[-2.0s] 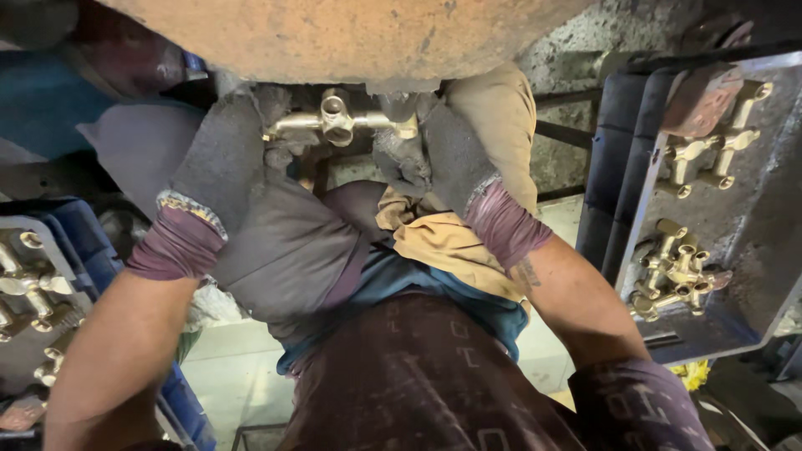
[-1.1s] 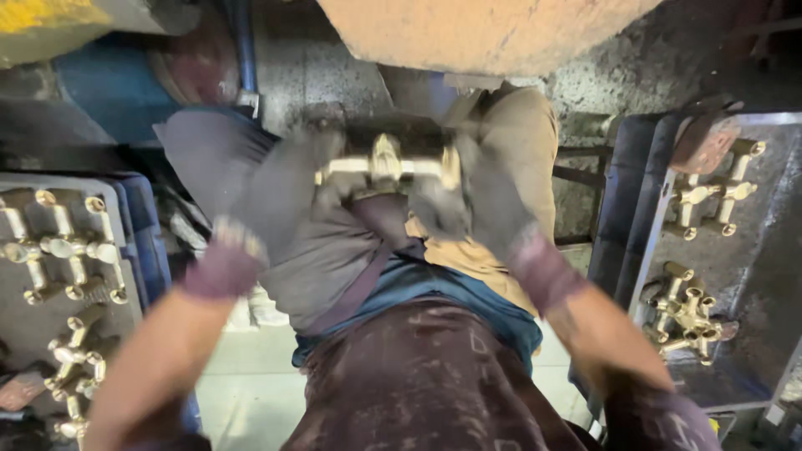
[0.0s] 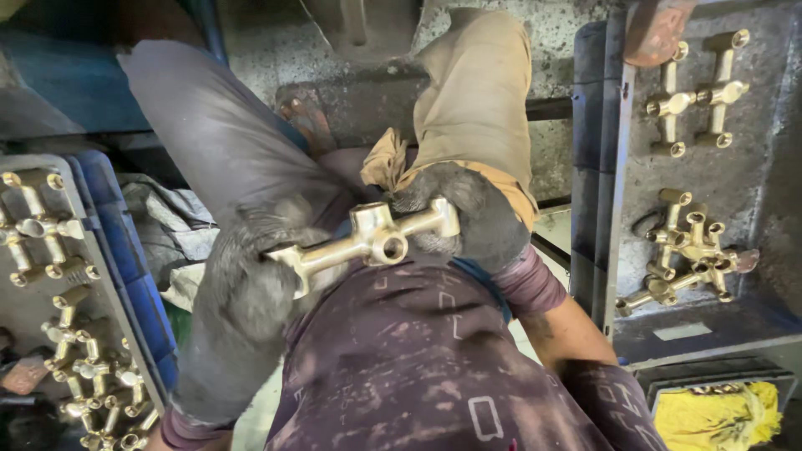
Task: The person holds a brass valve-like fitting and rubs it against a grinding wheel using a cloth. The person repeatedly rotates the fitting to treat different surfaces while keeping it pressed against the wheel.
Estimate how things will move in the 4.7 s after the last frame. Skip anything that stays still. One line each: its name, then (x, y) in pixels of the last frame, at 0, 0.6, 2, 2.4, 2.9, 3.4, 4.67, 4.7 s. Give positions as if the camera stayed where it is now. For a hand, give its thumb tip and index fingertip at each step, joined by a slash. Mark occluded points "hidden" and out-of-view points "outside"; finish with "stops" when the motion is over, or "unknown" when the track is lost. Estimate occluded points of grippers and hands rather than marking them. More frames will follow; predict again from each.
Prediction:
brass valve fitting: (377, 237) (376, 207) (334, 88) (345, 71) (360, 201) (383, 257) (453, 228) (454, 228)
left hand: (303, 283)/(280, 221) (310, 227)/(291, 184) (286, 124)/(277, 97) (292, 88)/(291, 59) (317, 223)/(297, 187) (302, 307)/(320, 251) (331, 162)/(356, 167) (333, 160)/(356, 162)
right hand: (418, 235)/(420, 196) (452, 187)/(442, 169) (391, 74)/(396, 89) (412, 47)/(404, 82) (416, 197)/(420, 166) (415, 249)/(414, 209) (517, 248)/(517, 226) (521, 249)/(515, 227)

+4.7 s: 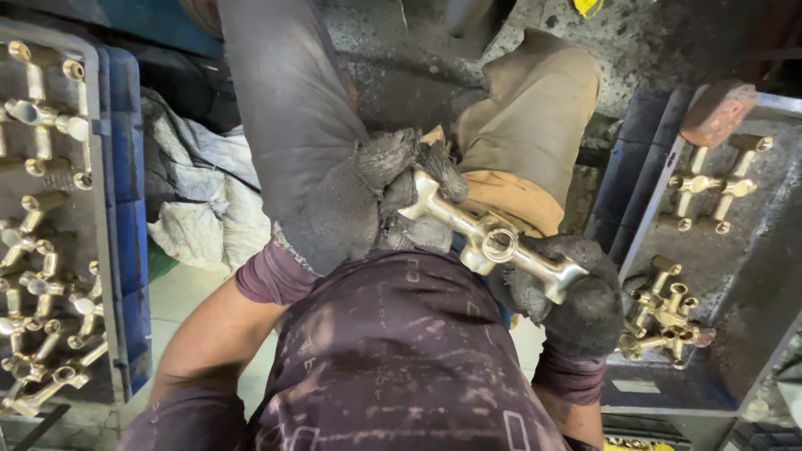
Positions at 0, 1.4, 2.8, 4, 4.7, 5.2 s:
brass valve fitting: (493, 241) (528, 229) (501, 115) (490, 93) (482, 102) (521, 249)
left hand: (397, 142)/(417, 151) (532, 255)/(554, 212) (403, 96)/(427, 60) (406, 112)/(415, 100) (400, 114)/(402, 94) (412, 152)/(421, 134)
right hand: (549, 277)/(541, 255) (661, 254)/(602, 224) (548, 125)/(551, 117) (555, 72)/(514, 86) (543, 93)/(517, 104) (541, 263)/(572, 260)

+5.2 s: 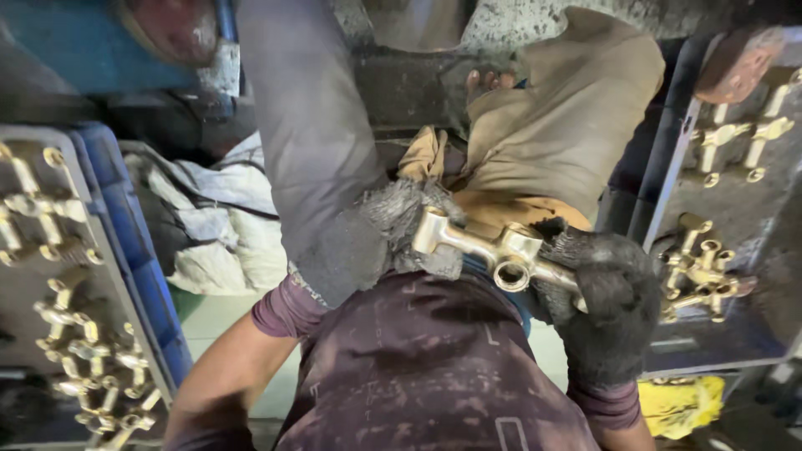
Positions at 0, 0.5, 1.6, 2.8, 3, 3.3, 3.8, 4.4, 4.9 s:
brass valve fitting: (514, 256) (462, 219) (372, 69) (390, 225) (396, 250) (406, 282) (407, 200) (378, 80) (369, 81)
left hand: (389, 169)/(396, 146) (381, 189)/(383, 163) (318, 95)/(318, 45) (321, 244)/(300, 189) (314, 286)/(314, 237) (341, 324)/(334, 276) (364, 227)/(345, 191) (321, 97)/(322, 29) (310, 102)/(314, 53)
right hand: (538, 264)/(568, 262) (490, 224)/(523, 192) (454, 58)/(434, 73) (489, 182)/(453, 218) (453, 235)/(435, 223) (454, 252)/(437, 222) (481, 188)/(485, 155) (426, 91)/(446, 49) (423, 93)/(432, 92)

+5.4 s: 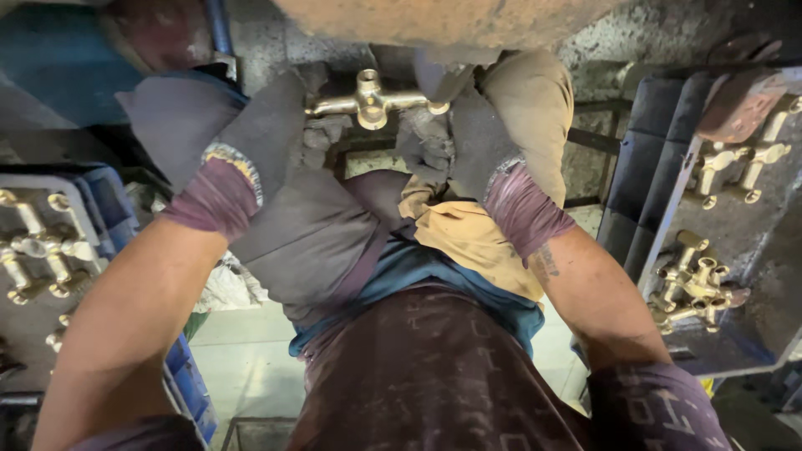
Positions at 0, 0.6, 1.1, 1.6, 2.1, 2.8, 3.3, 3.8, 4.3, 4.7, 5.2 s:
brass valve fitting: (370, 101) (383, 255) (390, 270) (385, 254) (365, 106) (371, 101) (383, 305) (428, 283) (436, 223) (438, 143) (462, 109)
left hand: (301, 108)/(314, 82) (342, 290)/(325, 245) (303, 311)/(321, 281) (338, 287)/(324, 246) (299, 111)/(294, 67) (332, 122)/(318, 84) (322, 330)/(315, 295) (331, 271)/(323, 231) (315, 166)/(320, 130) (353, 97)/(362, 74) (368, 129)/(374, 79)
right hand: (441, 77)/(429, 115) (435, 252)/(448, 213) (486, 227)/(470, 204) (446, 229)/(449, 199) (445, 78)/(424, 112) (443, 108)/(424, 129) (430, 280)/(423, 254) (446, 288)/(454, 259) (491, 254)/(498, 243) (492, 159)/(489, 145) (476, 139)/(504, 94)

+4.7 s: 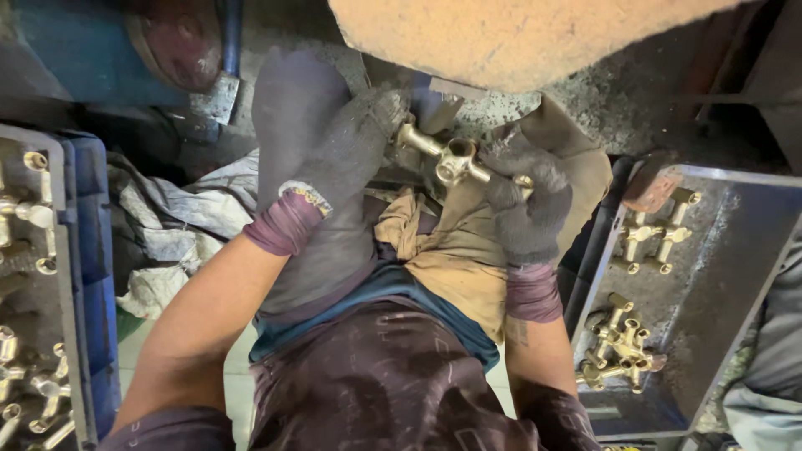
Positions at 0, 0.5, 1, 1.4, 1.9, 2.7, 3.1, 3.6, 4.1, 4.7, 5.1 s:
brass valve fitting: (456, 160) (473, 142) (471, 141) (454, 138) (479, 194) (489, 315) (464, 292) (475, 260) (451, 250) (478, 267) (470, 165)
left hand: (392, 113)/(397, 101) (390, 147)/(403, 108) (376, 157)/(386, 134) (363, 159)/(370, 141) (399, 173)/(406, 149) (416, 288)/(429, 244) (396, 243)/(393, 211) (359, 201)/(361, 179) (336, 170)/(336, 156) (379, 240)/(385, 226) (395, 128)/(407, 143)
right hand: (501, 176)/(502, 162) (481, 168)/(509, 134) (504, 134)/(486, 131) (500, 122)/(490, 138) (520, 182)/(504, 192) (500, 321)/(527, 318) (496, 310)/(501, 292) (492, 273)/(514, 259) (479, 258)/(507, 229) (494, 275)/(522, 259) (495, 179)/(503, 166)

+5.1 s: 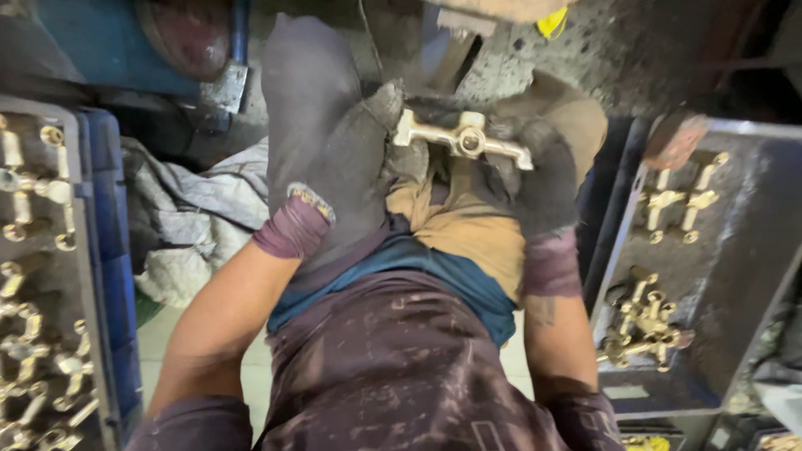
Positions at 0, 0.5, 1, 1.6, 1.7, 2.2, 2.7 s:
brass valve fitting: (469, 137) (474, 102) (479, 169) (444, 254) (442, 260) (420, 232) (381, 187)
left hand: (392, 99)/(405, 118) (401, 60)/(425, 100) (396, 124)/(424, 142) (342, 209)/(371, 193) (334, 218)/(355, 194) (350, 234)/(350, 197) (334, 216)/(335, 200)
right hand: (495, 150)/(503, 136) (535, 79)/(510, 99) (538, 169)/(503, 182) (460, 274)/(489, 256) (463, 273)/(480, 254) (452, 250)/(459, 230) (428, 165)/(397, 166)

